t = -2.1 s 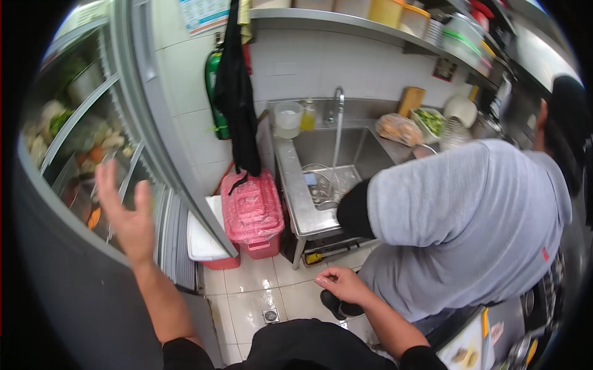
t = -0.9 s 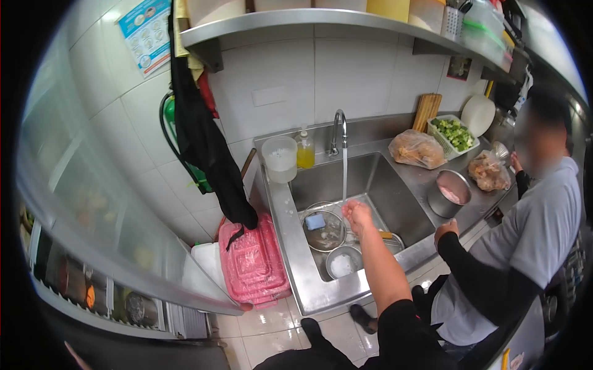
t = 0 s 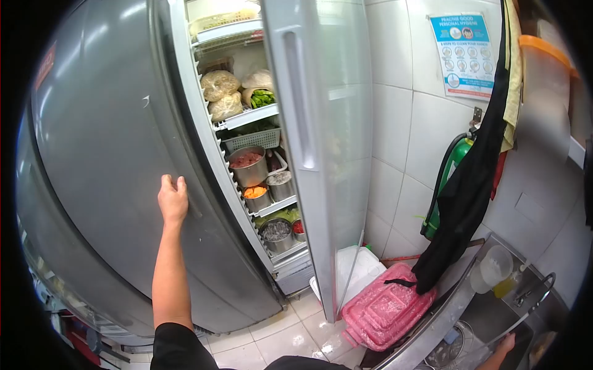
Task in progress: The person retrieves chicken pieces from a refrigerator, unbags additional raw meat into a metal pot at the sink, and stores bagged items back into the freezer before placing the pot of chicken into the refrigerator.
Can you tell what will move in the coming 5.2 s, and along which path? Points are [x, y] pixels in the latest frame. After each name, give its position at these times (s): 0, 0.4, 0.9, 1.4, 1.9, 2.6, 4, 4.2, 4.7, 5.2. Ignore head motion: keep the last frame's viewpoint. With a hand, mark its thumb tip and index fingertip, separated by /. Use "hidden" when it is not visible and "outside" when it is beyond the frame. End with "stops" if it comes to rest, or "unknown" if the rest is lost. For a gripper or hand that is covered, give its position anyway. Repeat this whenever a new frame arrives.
grey metal freezer door: [125, 180] [122, 190] [95, 290] [76, 292] [61, 274] [54, 269] stops
small bag of greyish frozen food: hidden hidden [120, 198] [120, 198] [120, 198] hidden [146, 215] [169, 237] [178, 190] [109, 162]
large translucent outer bag of chicken: hidden hidden [129, 216] [129, 216] [129, 216] hidden [125, 204] [134, 204] [124, 215] [122, 231]
left hand: [181, 178]/[173, 183] [178, 190]/[170, 198] [112, 335]/[103, 320] unknown
right hand: [514, 331]/[511, 330] [501, 330]/[501, 332] [325, 335]/[343, 322] [232, 328]/[238, 310] [214, 310]/[221, 294] [230, 293]/[237, 276] [148, 209]/[147, 205] [174, 227]/[171, 225] [185, 186]/[181, 178] [110, 158]/[117, 145]

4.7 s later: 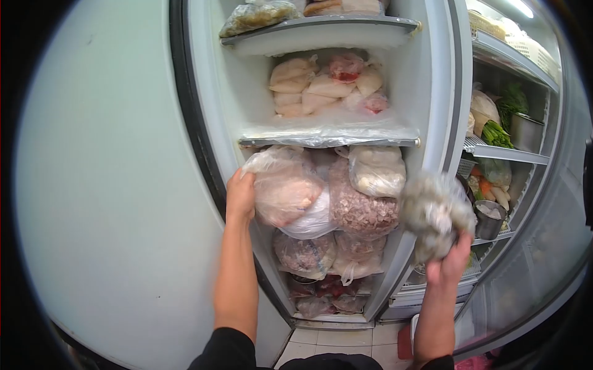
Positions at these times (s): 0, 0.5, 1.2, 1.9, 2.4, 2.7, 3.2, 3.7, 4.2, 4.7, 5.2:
small bag of greyish frozen food: [435, 215] [307, 116] [318, 128] [318, 128] hidden hidden hidden hidden hidden hidden hidden
large translucent outer bag of chicken: [283, 188] [277, 212] [370, 283] [447, 315] [441, 312] [429, 342] outside hidden hidden hidden hidden
left hand: [255, 176]/[261, 165] [239, 194]/[243, 182] [411, 236]/[425, 232] [423, 336]/[439, 319] [421, 311]/[430, 310] [414, 344]/[427, 328] outside unknown
right hand: [463, 221]/[452, 205] [315, 111]/[329, 99] [398, 276]/[393, 268] [495, 287]/[486, 284] [483, 285]/[475, 291] [479, 329]/[476, 324] outside unknown

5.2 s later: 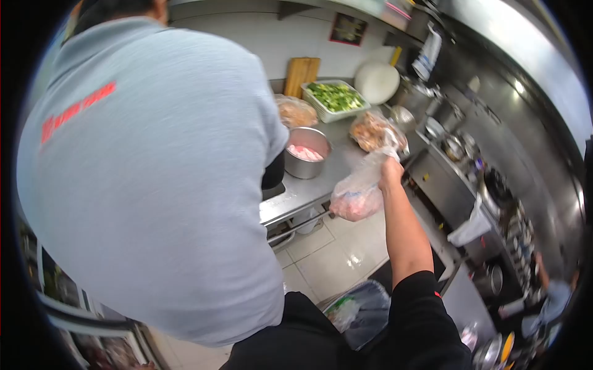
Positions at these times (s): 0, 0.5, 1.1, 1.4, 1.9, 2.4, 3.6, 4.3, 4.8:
large translucent outer bag of chicken: [361, 188] [349, 138] [347, 131] [345, 130] [350, 134] [345, 140] stops
left hand: [152, 361]/[155, 363] [281, 357]/[280, 358] [348, 182]/[341, 180] [359, 142]/[353, 135] [353, 152]/[348, 147] [348, 151]/[345, 153] [344, 141]/[335, 142] [349, 157]/[343, 161] [356, 145]/[344, 147]
right hand: [388, 150]/[383, 158] [356, 118]/[353, 121] [354, 116]/[354, 106] [359, 135]/[353, 131] [358, 134]/[358, 135] [355, 140]/[354, 139] [369, 144]/[368, 145] [361, 148]/[353, 141] [363, 147]/[351, 138]

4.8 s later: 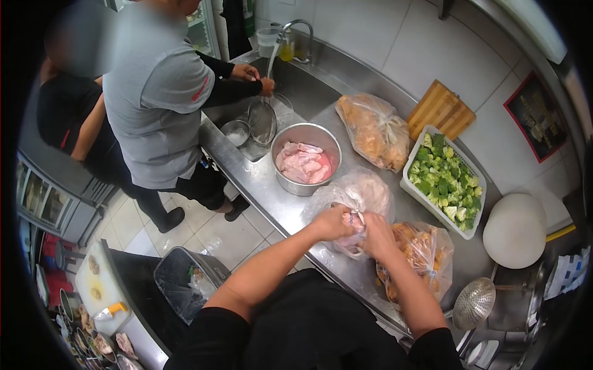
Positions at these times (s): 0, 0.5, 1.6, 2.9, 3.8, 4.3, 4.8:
clear plastic packet of chicken wings: [352, 222] [361, 227] [322, 134] [314, 139] [301, 138] [301, 126] [318, 152]
left hand: [353, 229]/[348, 215] [363, 217]/[364, 215] [322, 139]/[314, 112] [319, 103]/[312, 94] [294, 109]/[293, 106] [287, 88]/[296, 108] [303, 123]/[307, 133]
right hand: [361, 243]/[365, 217] [350, 250]/[369, 223] [331, 142]/[339, 128] [326, 110]/[329, 111] [358, 162]/[358, 160] [324, 124]/[301, 136] [350, 138]/[334, 139]

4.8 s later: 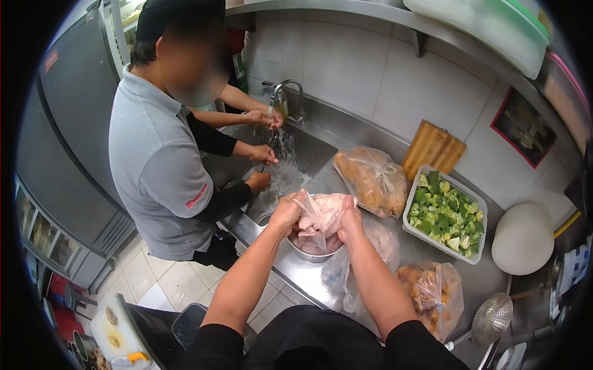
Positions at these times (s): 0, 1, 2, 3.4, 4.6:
clear plastic packet of chicken wings: [321, 215] [320, 208] [304, 197] hidden hidden
left hand: [303, 191]/[309, 199] [314, 192]/[315, 197] [305, 201]/[308, 197] [369, 281]/[370, 281] [354, 253]/[359, 265]
right hand: [348, 196]/[335, 198] [327, 173]/[329, 186] [324, 233]/[330, 220] [370, 263]/[373, 261] [382, 260]/[379, 253]

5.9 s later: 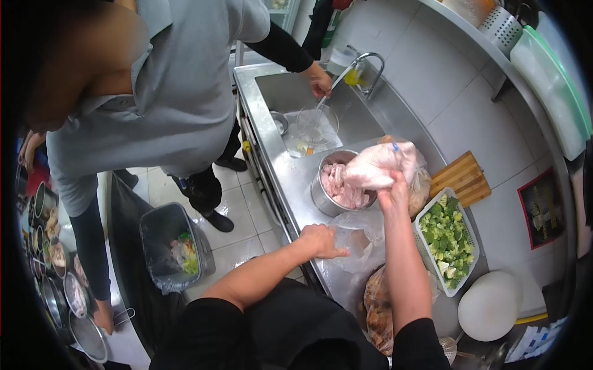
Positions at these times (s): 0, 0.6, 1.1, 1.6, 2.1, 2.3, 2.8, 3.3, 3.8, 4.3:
large translucent outer bag of chicken: [355, 242] [287, 232] [162, 232] [187, 231] [187, 231] [187, 231] hidden hidden hidden hidden
plastic packet of chicken with blue mark: [380, 166] [358, 167] [357, 170] [352, 174] [357, 186] [355, 185] [356, 181] [352, 177] stops
left hand: [335, 245]/[330, 234] [262, 212]/[269, 209] [146, 233]/[150, 231] [304, 193]/[303, 172] [360, 179]/[358, 154] [356, 181]/[356, 157] [359, 162]/[362, 151] [356, 157]/[360, 145] [355, 144]/[357, 140] [338, 139]/[337, 138]
right hand: [392, 169]/[389, 162] [370, 168]/[367, 167] [367, 170]/[368, 170] [366, 175]/[375, 155] [371, 190]/[383, 182] [365, 183]/[374, 173] [371, 178]/[378, 177] [360, 164]/[367, 161] [373, 193]/[372, 191] [375, 204]/[370, 198]

